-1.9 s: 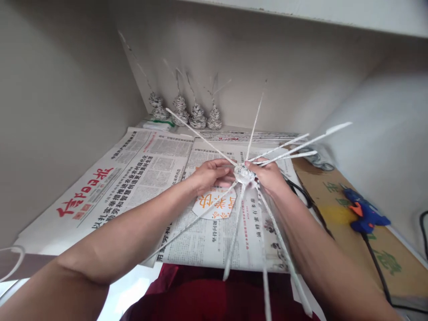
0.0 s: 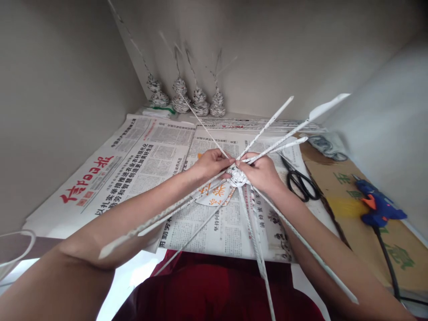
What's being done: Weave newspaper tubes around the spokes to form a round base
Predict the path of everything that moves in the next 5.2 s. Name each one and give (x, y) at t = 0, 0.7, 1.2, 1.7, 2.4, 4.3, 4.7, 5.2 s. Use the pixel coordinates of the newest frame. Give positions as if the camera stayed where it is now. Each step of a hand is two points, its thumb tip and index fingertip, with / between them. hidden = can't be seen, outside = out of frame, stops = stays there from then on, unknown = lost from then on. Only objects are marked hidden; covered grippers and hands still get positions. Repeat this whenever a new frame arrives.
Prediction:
woven newspaper base with tube spokes: (237, 176) (238, 175) (238, 176) (238, 177) (238, 173) (230, 156) (234, 162) (233, 165)
left hand: (239, 162)/(233, 162) (239, 159)/(231, 160) (240, 162)/(231, 163) (241, 166)/(228, 161) (235, 163)/(233, 163) (227, 148)/(226, 147) (232, 154)/(228, 152) (232, 156)/(227, 153)
right hand: (238, 162)/(237, 166) (239, 161)/(238, 165) (239, 161)/(238, 166) (237, 161)/(237, 165) (241, 154)/(241, 161) (239, 167)/(233, 157) (236, 157)/(237, 157) (236, 155)/(237, 160)

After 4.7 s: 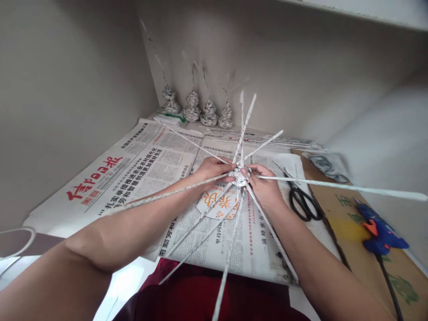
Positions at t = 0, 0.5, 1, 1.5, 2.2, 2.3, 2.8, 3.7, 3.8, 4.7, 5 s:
woven newspaper base with tube spokes: (241, 175) (240, 177) (240, 179) (240, 179) (240, 180) (240, 178) (240, 183) stops

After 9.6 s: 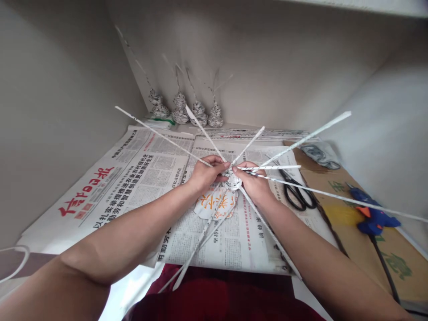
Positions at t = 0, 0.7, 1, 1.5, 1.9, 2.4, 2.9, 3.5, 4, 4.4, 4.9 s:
left hand: (234, 163)/(225, 164) (235, 164)/(226, 166) (237, 168)/(228, 165) (236, 167)/(226, 165) (236, 169)/(226, 168) (235, 167)/(225, 167) (236, 167)/(223, 167) (235, 170)/(228, 167) (235, 169)/(232, 167) (237, 176)/(234, 170) (237, 171)/(232, 165)

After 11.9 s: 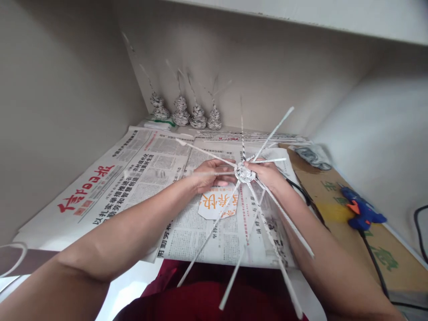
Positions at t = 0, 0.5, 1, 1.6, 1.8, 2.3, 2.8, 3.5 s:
woven newspaper base with tube spokes: (244, 172) (234, 180) stops
left hand: (231, 170)/(235, 163) (233, 163)/(232, 167) (238, 174)/(228, 168) stops
right hand: (243, 163)/(245, 165) (234, 170)/(235, 168) (233, 172)/(233, 172) (235, 170)/(238, 169) (234, 169)/(236, 169) (234, 165)/(238, 167) (233, 168)/(236, 169) (232, 170)/(233, 168)

